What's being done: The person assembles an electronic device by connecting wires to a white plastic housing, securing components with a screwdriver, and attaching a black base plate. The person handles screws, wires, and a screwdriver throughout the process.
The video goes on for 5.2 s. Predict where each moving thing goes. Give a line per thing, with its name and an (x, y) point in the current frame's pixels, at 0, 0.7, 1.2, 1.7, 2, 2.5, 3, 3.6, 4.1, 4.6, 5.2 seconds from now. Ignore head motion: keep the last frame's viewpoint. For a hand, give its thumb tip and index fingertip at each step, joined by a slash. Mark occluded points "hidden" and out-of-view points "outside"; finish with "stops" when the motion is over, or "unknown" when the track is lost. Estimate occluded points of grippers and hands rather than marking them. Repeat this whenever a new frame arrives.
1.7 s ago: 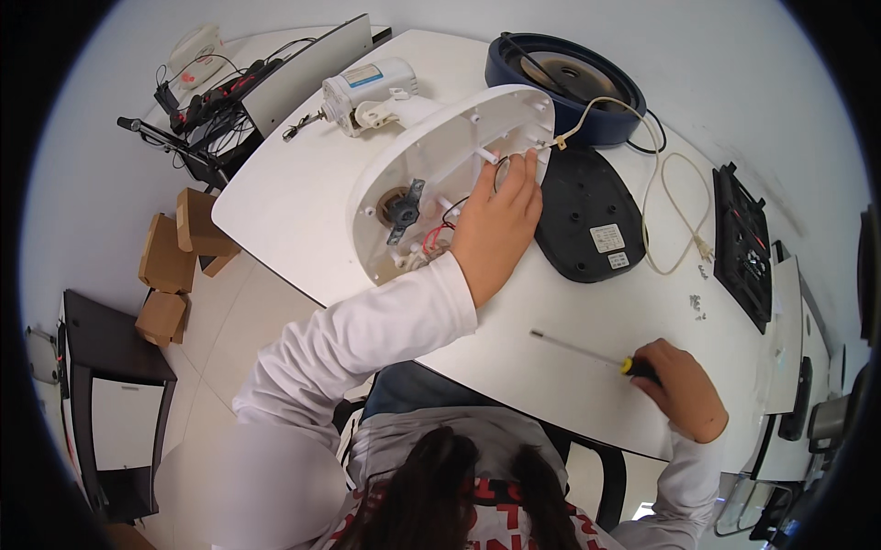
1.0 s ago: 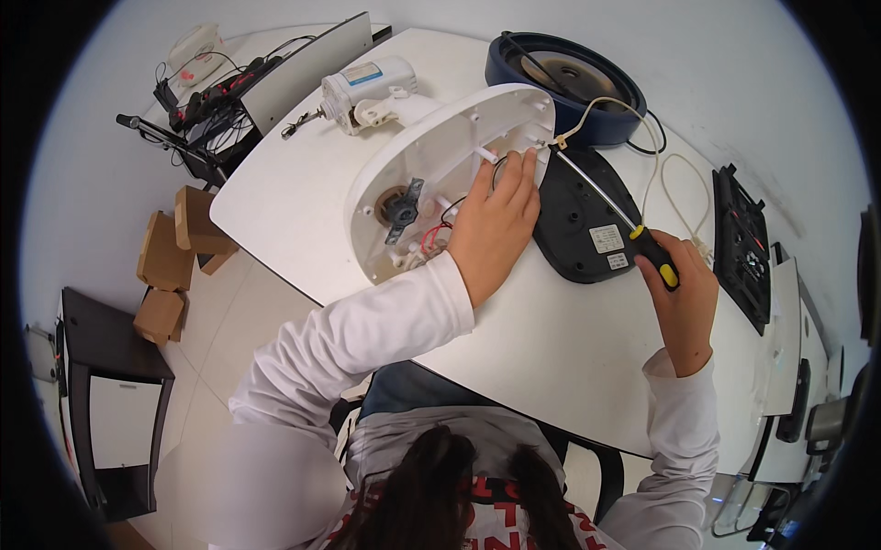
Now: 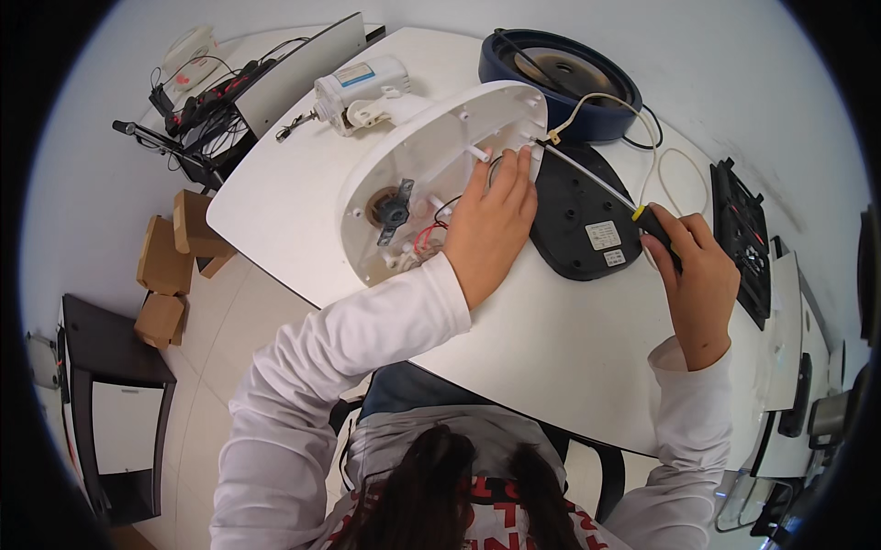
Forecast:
black and yellow screwdriver: (636, 210) (635, 206) (630, 203) (627, 197) (625, 205) (625, 201) (626, 197) (618, 198) (614, 196) (616, 197) (606, 208)
white plastic fan housing: (436, 183) (491, 163) (443, 184) stops
left hand: (510, 215)/(525, 183) (501, 164)/(523, 98) (427, 143)/(465, 98) (427, 138)/(466, 96) (434, 132)/(460, 97) (432, 137)/(466, 100) (441, 133)/(472, 99) stops
right hand: (652, 241)/(662, 213) (654, 246)/(661, 213) (658, 231)/(665, 220) (658, 229)/(667, 217) (644, 246)/(654, 224) (656, 214)/(651, 228) (647, 216)/(649, 216) (650, 201)/(643, 216) (631, 224)/(640, 210) (631, 223)/(643, 209) (631, 210)/(614, 229)

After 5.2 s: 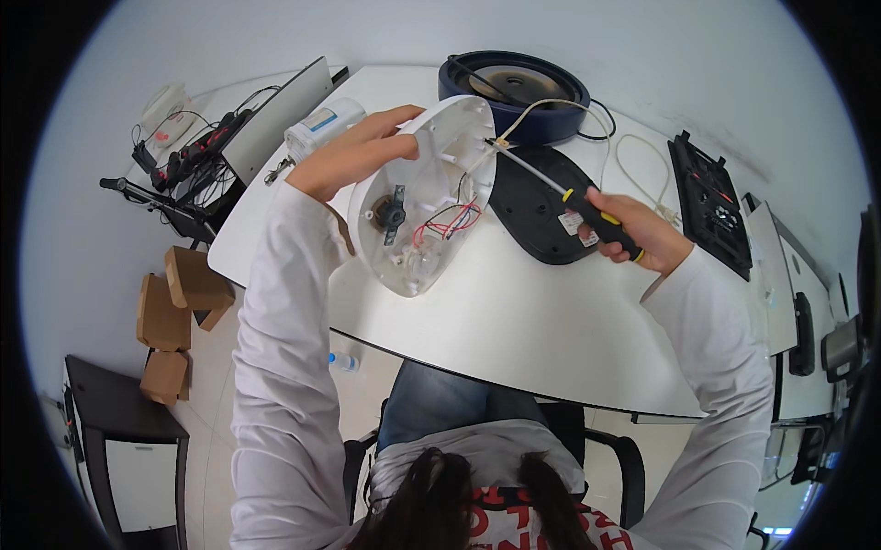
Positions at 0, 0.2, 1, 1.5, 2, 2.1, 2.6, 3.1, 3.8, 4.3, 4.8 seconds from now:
black and yellow screwdriver: (567, 195) (572, 182) (539, 212) (555, 212) (554, 210) (551, 206) (575, 170) (544, 196) (669, 322) (663, 313) (663, 313)
black base plate: (546, 205) (546, 205) (546, 205) (546, 205) (546, 205) (546, 205) (546, 205) (546, 205) (546, 205) (550, 202) (558, 268)
white plastic fan housing: (424, 197) (423, 198) (421, 193) (421, 194) (421, 196) (417, 195) (419, 194) (418, 193) (423, 182) (420, 186) (403, 198)
left hand: (415, 155)/(430, 121) (409, 154)/(427, 123) (408, 156)/(422, 122) (411, 151)/(418, 121) (412, 153)/(423, 121) (411, 154)/(424, 121) (406, 154)/(421, 120) (404, 156)/(421, 124) (412, 243)/(339, 176) (373, 256)/(359, 226) (347, 267)/(340, 239)
right hand: (589, 191)/(578, 212) (587, 195)/(595, 183) (569, 223)/(542, 234) (573, 224)/(567, 231) (571, 220)/(563, 228) (573, 216)/(566, 226) (593, 179)/(601, 182) (574, 208)/(546, 213) (675, 343)/(682, 331) (571, 298)/(582, 245) (562, 386)/(577, 322)

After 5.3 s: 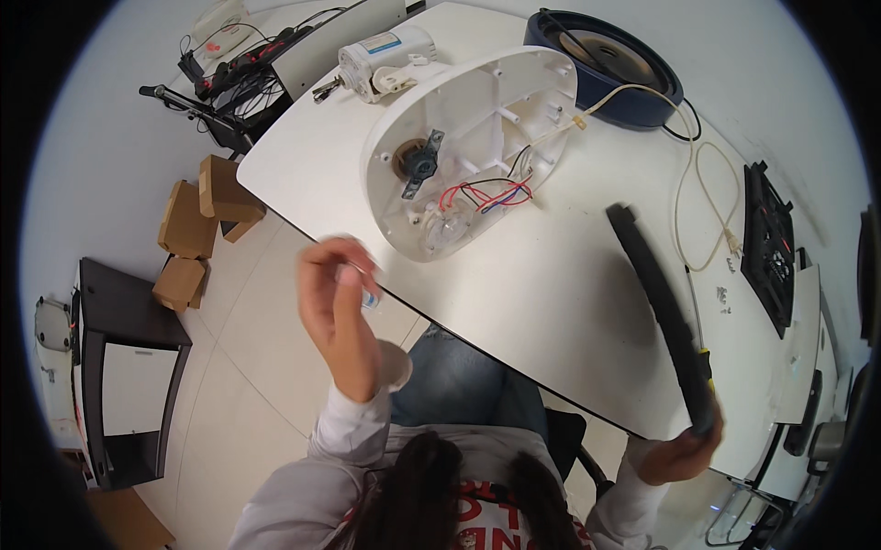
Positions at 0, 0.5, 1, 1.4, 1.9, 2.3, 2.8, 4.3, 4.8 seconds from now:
black base plate: (669, 316) (580, 326) (579, 276) (567, 268) (488, 169) (464, 148) (462, 154) (463, 143) (460, 146)
left hand: (355, 270)/(366, 239) (527, 364)/(533, 308) (509, 370)/(511, 297) (467, 354)/(464, 295) (436, 297)/(422, 274) (418, 274)/(406, 263) (420, 274)/(412, 268) (411, 264)/(404, 270) (407, 266)/(400, 265)
right hand: (690, 427)/(712, 396) (530, 441)/(546, 421) (632, 393)/(660, 356) (696, 267)/(694, 215) (619, 111)/(600, 69) (593, 83)/(579, 52) (593, 87)/(578, 57) (568, 80)/(555, 48) (562, 81)/(548, 51)

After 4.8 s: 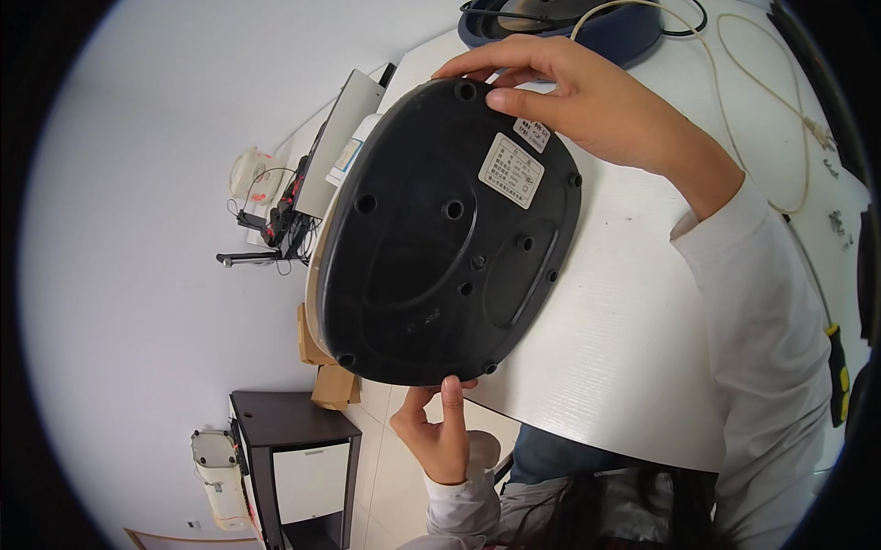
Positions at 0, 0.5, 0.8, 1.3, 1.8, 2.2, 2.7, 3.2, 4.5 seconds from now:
black base plate: (449, 234) (447, 232) (449, 236) (452, 233) (461, 232) (451, 235) (450, 231) (437, 230) (433, 222)
left hand: (451, 375)/(456, 367) (423, 372)/(407, 367) (403, 361)/(313, 355) (382, 351)/(301, 346) unknown
right hand: (490, 96)/(446, 77) (488, 107)/(443, 82) (478, 121)/(439, 93) (482, 111)/(458, 96) (486, 108)/(471, 94) (482, 107)/(464, 94) (482, 105)/(464, 87) (493, 108)/(455, 80) (495, 103)/(461, 75)

